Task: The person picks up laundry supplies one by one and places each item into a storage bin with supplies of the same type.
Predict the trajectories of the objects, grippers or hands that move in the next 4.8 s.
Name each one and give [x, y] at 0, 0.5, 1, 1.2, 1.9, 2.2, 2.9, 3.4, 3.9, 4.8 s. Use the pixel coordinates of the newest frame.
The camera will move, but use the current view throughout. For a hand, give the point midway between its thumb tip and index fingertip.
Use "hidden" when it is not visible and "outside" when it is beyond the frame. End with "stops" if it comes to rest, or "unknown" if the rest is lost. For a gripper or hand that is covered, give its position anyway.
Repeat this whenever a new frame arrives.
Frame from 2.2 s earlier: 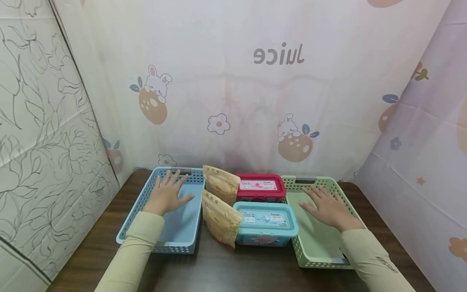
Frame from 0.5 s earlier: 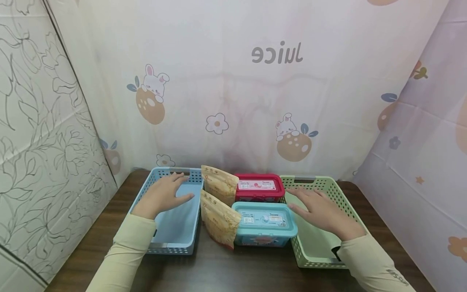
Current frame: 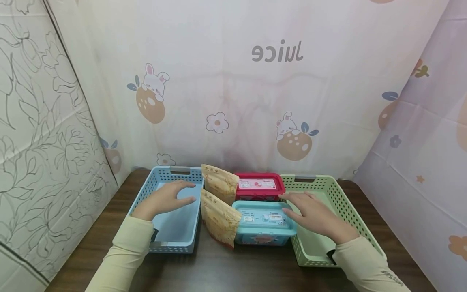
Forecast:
left hand: [201, 193] [205, 196] [207, 198] [208, 200] [210, 203] [211, 203] [209, 206] [210, 206] [210, 205] [210, 198]
right hand: [288, 205] [282, 210] [273, 212] [268, 214] [249, 223] [245, 229] [244, 233] [243, 232] [242, 232] [242, 226]

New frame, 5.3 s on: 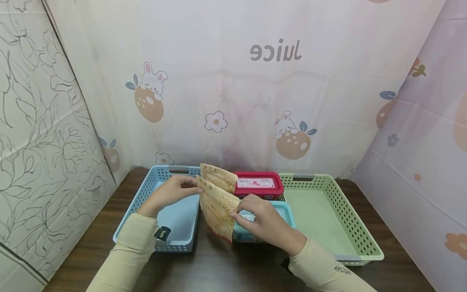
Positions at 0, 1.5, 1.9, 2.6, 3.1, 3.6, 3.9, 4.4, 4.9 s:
yellow laundry supply pouch: [217, 208] [217, 198] [216, 196] [215, 194] [210, 192] [203, 191] [197, 191] [188, 190] [178, 184]
left hand: [209, 192] [204, 182] [202, 184] [200, 182] [195, 181] [188, 180] [181, 179] [171, 179] [161, 174]
right hand: [239, 220] [245, 203] [245, 195] [244, 186] [239, 184] [232, 183] [226, 183] [216, 182] [207, 177]

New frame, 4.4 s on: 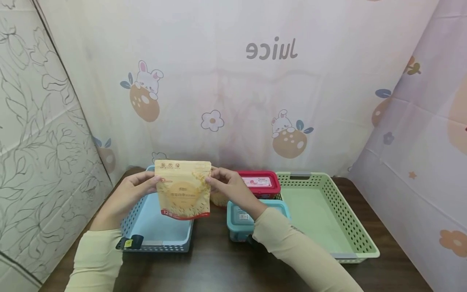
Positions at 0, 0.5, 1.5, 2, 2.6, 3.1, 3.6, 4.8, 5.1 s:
yellow laundry supply pouch: [184, 190] [175, 184] [167, 177] [169, 178] [169, 178] [169, 181] stops
left hand: [166, 178] [157, 173] [152, 167] [152, 167] [153, 168] [153, 171] [153, 173] stops
right hand: [213, 182] [203, 177] [193, 169] [194, 170] [194, 172] [193, 176] [191, 176] stops

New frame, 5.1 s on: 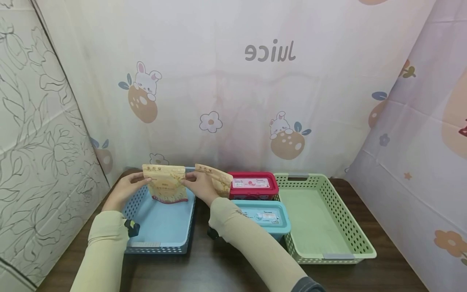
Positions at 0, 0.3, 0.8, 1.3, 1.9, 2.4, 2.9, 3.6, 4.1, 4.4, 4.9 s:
left hand: [152, 176] [152, 176] [150, 173] [146, 169] [147, 166] unknown
right hand: [188, 180] [187, 179] [186, 174] [187, 169] [188, 169] [197, 172] [205, 175] [222, 181] [232, 183] [234, 182] [240, 181]

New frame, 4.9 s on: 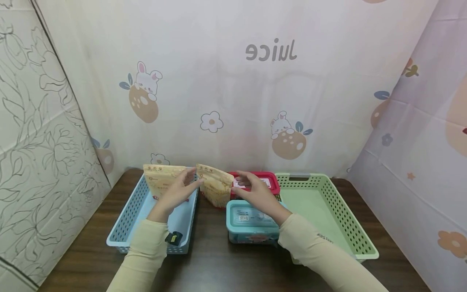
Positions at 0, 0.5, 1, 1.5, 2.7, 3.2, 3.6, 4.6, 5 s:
yellow laundry supply pouch: [215, 186] [215, 186] [215, 186] [215, 186] [217, 186] [216, 185] [217, 182] [219, 174] [218, 169]
left hand: [205, 174] [207, 175] [212, 177] [212, 178] [213, 179] [211, 178] [212, 172] [211, 164] [211, 158]
right hand: [241, 182] [243, 182] [240, 185] [238, 186] [237, 190] [237, 190] [238, 188] [239, 180] [239, 174]

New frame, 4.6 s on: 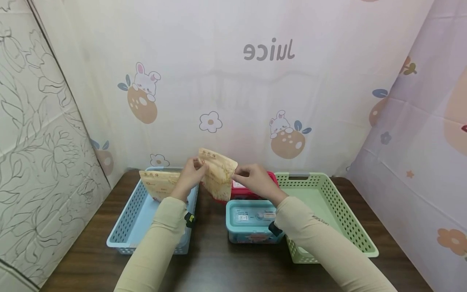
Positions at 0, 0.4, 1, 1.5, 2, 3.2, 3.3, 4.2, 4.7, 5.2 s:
yellow laundry supply pouch: [217, 174] [216, 170] [216, 165] [216, 165] [218, 166] [220, 169] [219, 170] [217, 172] [209, 174] [192, 178]
left hand: [210, 164] [210, 158] [207, 151] [206, 153] [205, 154] [205, 158] [205, 159] [202, 161] [193, 162] [173, 166]
right hand: [238, 180] [238, 174] [239, 168] [239, 167] [242, 164] [249, 158] [249, 158] [247, 161] [239, 163] [221, 168]

